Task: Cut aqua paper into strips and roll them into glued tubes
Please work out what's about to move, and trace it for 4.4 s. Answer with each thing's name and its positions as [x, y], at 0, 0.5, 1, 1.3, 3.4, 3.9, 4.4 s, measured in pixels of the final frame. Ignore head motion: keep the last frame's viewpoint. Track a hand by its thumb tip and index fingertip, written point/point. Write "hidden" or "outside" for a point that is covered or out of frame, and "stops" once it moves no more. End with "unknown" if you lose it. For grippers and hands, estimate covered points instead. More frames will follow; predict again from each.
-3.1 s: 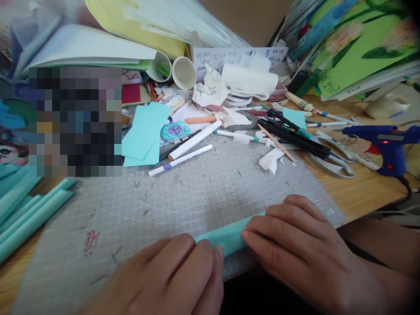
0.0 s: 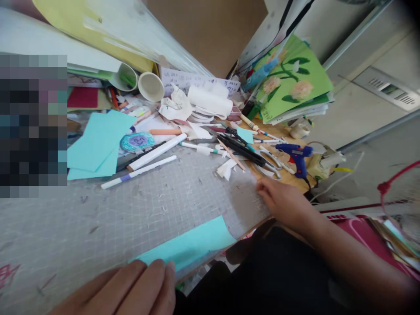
aqua paper strip rolled into a tube: hidden hidden [179, 248] [179, 248] [183, 241] stops
right hand: [263, 191]/[261, 194] [252, 234]/[244, 245] [224, 244]/[213, 243] [219, 246]/[212, 240] [215, 235]/[203, 231] [215, 233]/[200, 229] [214, 231]/[201, 231]

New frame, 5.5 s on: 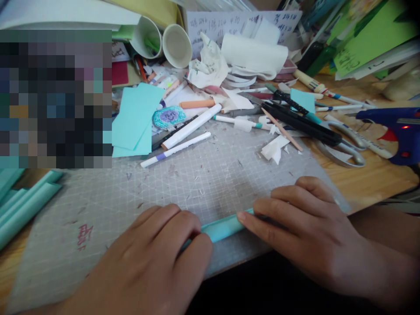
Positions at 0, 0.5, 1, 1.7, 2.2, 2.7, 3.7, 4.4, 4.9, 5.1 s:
left hand: [199, 248]/[206, 248] [203, 241]/[211, 234] [200, 244]/[208, 245] [199, 246]/[209, 250] [200, 245]/[200, 258] [194, 248]/[194, 261] unknown
right hand: [265, 227]/[242, 218] [266, 228]/[243, 219] [264, 230]/[242, 223] [236, 239]/[225, 240] [233, 230]/[229, 241] [235, 234]/[226, 235] [251, 239]/[234, 240] [246, 234]/[235, 238] [246, 235]/[230, 223] [246, 233]/[229, 221]

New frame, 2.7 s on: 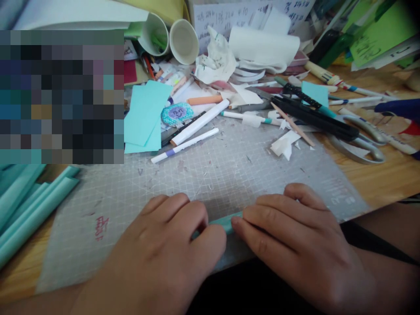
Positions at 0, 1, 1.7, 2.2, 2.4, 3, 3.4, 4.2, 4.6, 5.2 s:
aqua paper strip rolled into a tube: [224, 224] [230, 228] [229, 224] [229, 224] [228, 223] [227, 215] [224, 209] [277, 274] hidden outside
right hand: [246, 228]/[236, 229] [263, 233]/[244, 234] [258, 228]/[245, 232] [258, 229]/[241, 218] [257, 228]/[239, 216] [257, 217]/[247, 214] [257, 214]/[250, 213] unknown

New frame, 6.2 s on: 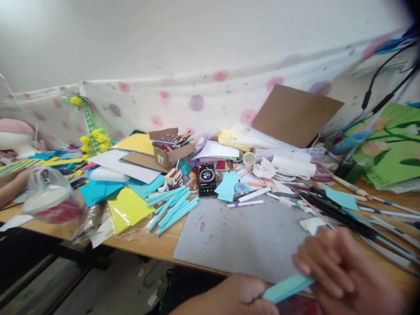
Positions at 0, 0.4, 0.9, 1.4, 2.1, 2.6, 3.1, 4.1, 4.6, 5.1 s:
aqua paper strip rolled into a tube: [283, 290] [158, 202] [176, 205] stops
flat aqua paper strip: [228, 185] [228, 185] [228, 185] [228, 185] [228, 185] [230, 179] [230, 183] [290, 244] [288, 248] [287, 252]
left hand: outside [165, 202]/[165, 199] [288, 238]/[293, 230] [301, 249]/[310, 258] [247, 224]/[242, 225] [233, 196]/[230, 187] [227, 188]/[223, 181] [266, 231]/[265, 230] unknown

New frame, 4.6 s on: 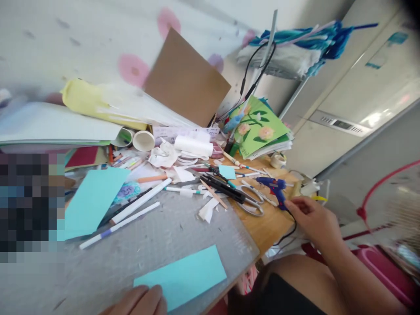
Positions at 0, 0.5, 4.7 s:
flat aqua paper strip: [180, 278] [175, 287] [176, 281]
blue hot glue gun: [276, 187] [289, 183] [233, 269]
right hand: [279, 202]/[281, 201] [269, 191]/[268, 190] [220, 283]/[229, 278]

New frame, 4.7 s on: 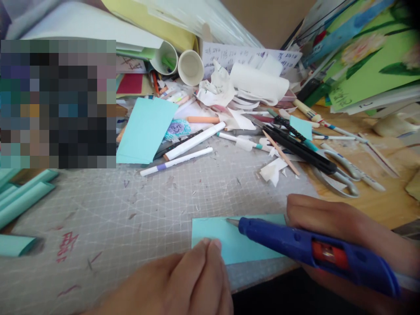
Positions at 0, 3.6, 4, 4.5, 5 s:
blue hot glue gun: [315, 250] [348, 233] [359, 234] [364, 230] [325, 231]
left hand: [211, 278]/[222, 273] [215, 290]/[222, 272] [216, 294]/[223, 273] [212, 291]/[222, 273] [215, 289]/[219, 277]
right hand: [291, 256]/[309, 258] [349, 252]/[372, 260] [365, 251]/[380, 258] [374, 249]/[393, 259] [335, 252]/[356, 262]

